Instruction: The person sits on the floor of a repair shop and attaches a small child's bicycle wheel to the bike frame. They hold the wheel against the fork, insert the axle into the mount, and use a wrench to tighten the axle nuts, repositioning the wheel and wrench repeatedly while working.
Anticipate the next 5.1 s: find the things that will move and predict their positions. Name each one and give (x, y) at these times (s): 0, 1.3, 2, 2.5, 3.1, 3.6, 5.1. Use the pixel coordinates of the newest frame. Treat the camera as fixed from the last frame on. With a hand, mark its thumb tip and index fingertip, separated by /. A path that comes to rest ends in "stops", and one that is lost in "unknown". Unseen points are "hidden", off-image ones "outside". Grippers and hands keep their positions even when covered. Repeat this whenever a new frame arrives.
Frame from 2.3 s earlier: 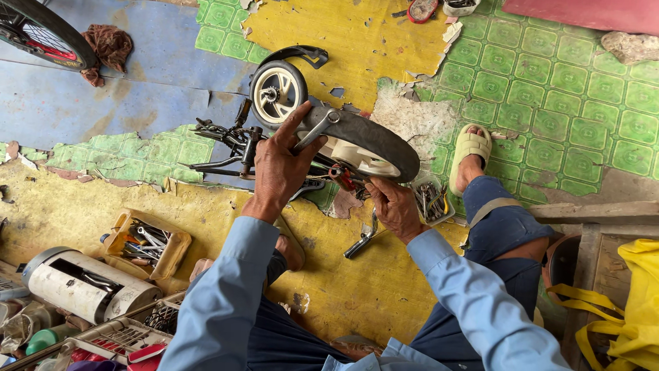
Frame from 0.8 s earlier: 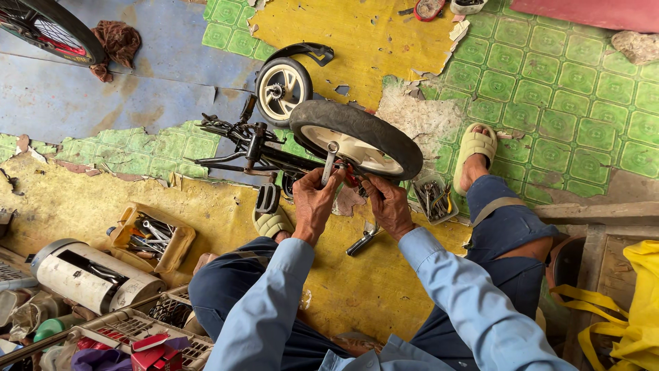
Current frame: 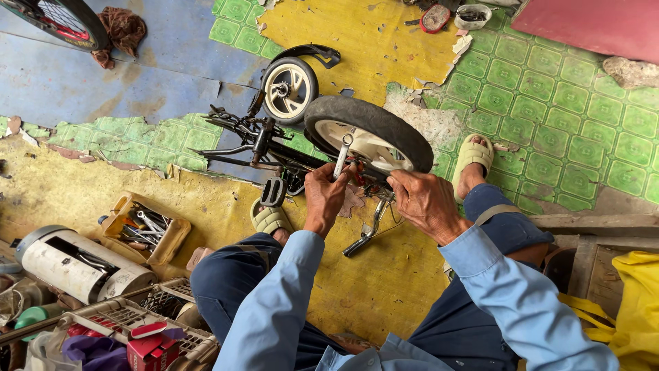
silver combination wrench: (342, 157) (344, 155) (343, 155) (343, 156) (342, 158) (331, 158) (326, 162)
left hand: (353, 164)/(350, 171) (355, 163)/(353, 163) (354, 164)/(350, 159) (355, 164)/(351, 152) (356, 167)/(353, 153) (340, 166)/(335, 171) (326, 165)/(317, 164)
right hand: (390, 181)/(396, 183) (391, 171)/(400, 178) (386, 169)/(394, 175) (384, 172)/(393, 179) (382, 178)/(385, 176) (377, 176)/(380, 171) (381, 178)/(380, 171)

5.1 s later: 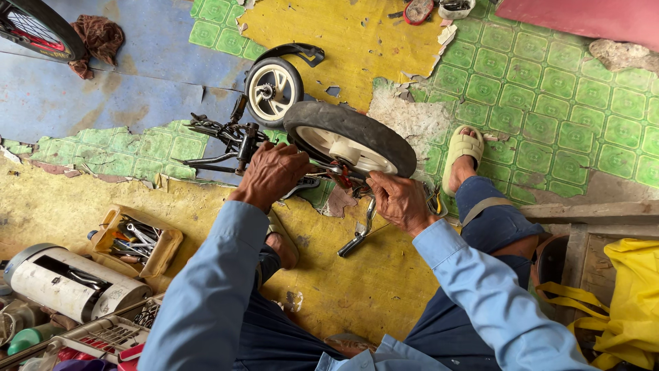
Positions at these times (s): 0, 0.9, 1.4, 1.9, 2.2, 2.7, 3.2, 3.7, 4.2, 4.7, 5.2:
silver combination wrench: (312, 165) (317, 171) (320, 174) (315, 176) (317, 177) (322, 177) (323, 172) (324, 170) (317, 161) stops
left hand: (312, 169)/(303, 167) (340, 172)/(329, 181) (322, 188)/(315, 187) (313, 184)/(315, 178) (317, 183)/(320, 176) (329, 178)/(330, 172) (315, 174)/(318, 167) (316, 169)/(320, 162) (297, 157)/(307, 159) (327, 163)/(318, 175) (315, 170)/(302, 178)

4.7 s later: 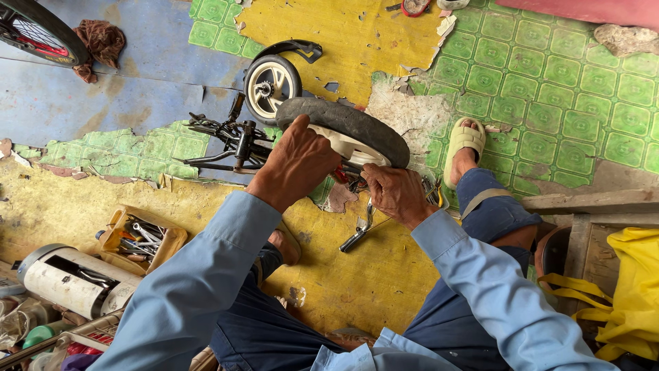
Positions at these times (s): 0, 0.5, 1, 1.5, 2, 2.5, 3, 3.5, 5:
left hand: (321, 158)/(313, 170) (310, 166)/(297, 174) (303, 168)/(305, 161) (308, 171)/(310, 163) (311, 166)/(318, 160) (308, 160)/(310, 154) (291, 151)/(294, 156) (312, 153)/(304, 164) (308, 168)/(309, 164)

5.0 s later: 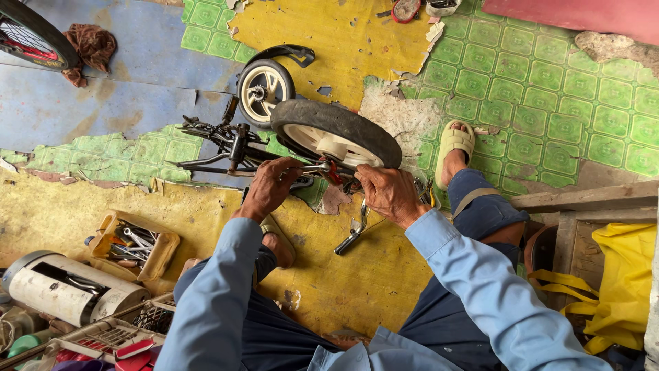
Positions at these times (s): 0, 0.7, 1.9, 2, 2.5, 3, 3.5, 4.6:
left hand: (302, 170)/(303, 166) (294, 167)/(300, 164) (313, 168)/(302, 177) (305, 174)/(296, 181) (304, 179)/(308, 172) (310, 180)/(312, 174) (320, 176)/(320, 172) (313, 171)/(314, 166)

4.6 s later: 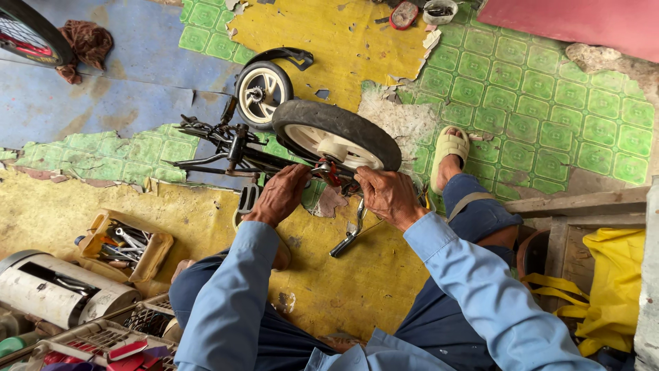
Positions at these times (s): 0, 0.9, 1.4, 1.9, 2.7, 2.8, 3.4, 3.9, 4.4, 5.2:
left hand: (311, 172)/(313, 167) (295, 158)/(295, 161) (317, 160)/(312, 165) (303, 174)/(297, 179) (312, 179)/(313, 169) (313, 179)/(314, 170) (315, 174)/(315, 170) (312, 171)/(315, 165) (312, 171)/(315, 167) (292, 166)/(294, 168)

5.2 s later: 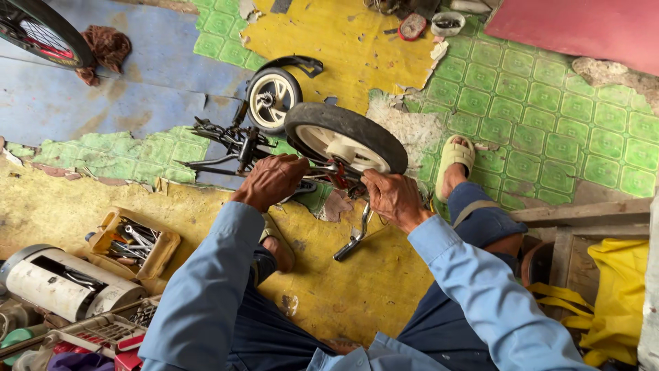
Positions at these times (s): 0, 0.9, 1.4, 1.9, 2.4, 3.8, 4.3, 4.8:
silver combination wrench: (316, 169) (308, 171) (314, 170) (320, 169) (326, 168) (323, 186) (339, 185) (344, 175)
dark steel wrench: (354, 175) (353, 175) (351, 175) (367, 181) (360, 173) (342, 158) (353, 164) (359, 175)
left hand: (300, 169)/(301, 170) (291, 162)/(294, 163) (304, 168)/(302, 175) (304, 174)/(303, 178) (310, 185)/(308, 191) (308, 187)/(302, 185) (333, 187)/(333, 171) (335, 183)/(332, 165)
right hand: (361, 174)/(365, 176) (360, 175)/(359, 175) (350, 173)/(350, 166) (376, 185)/(376, 180) (371, 178)/(378, 182) (346, 150)/(350, 146) (361, 162)/(367, 167) (360, 173)/(363, 171)

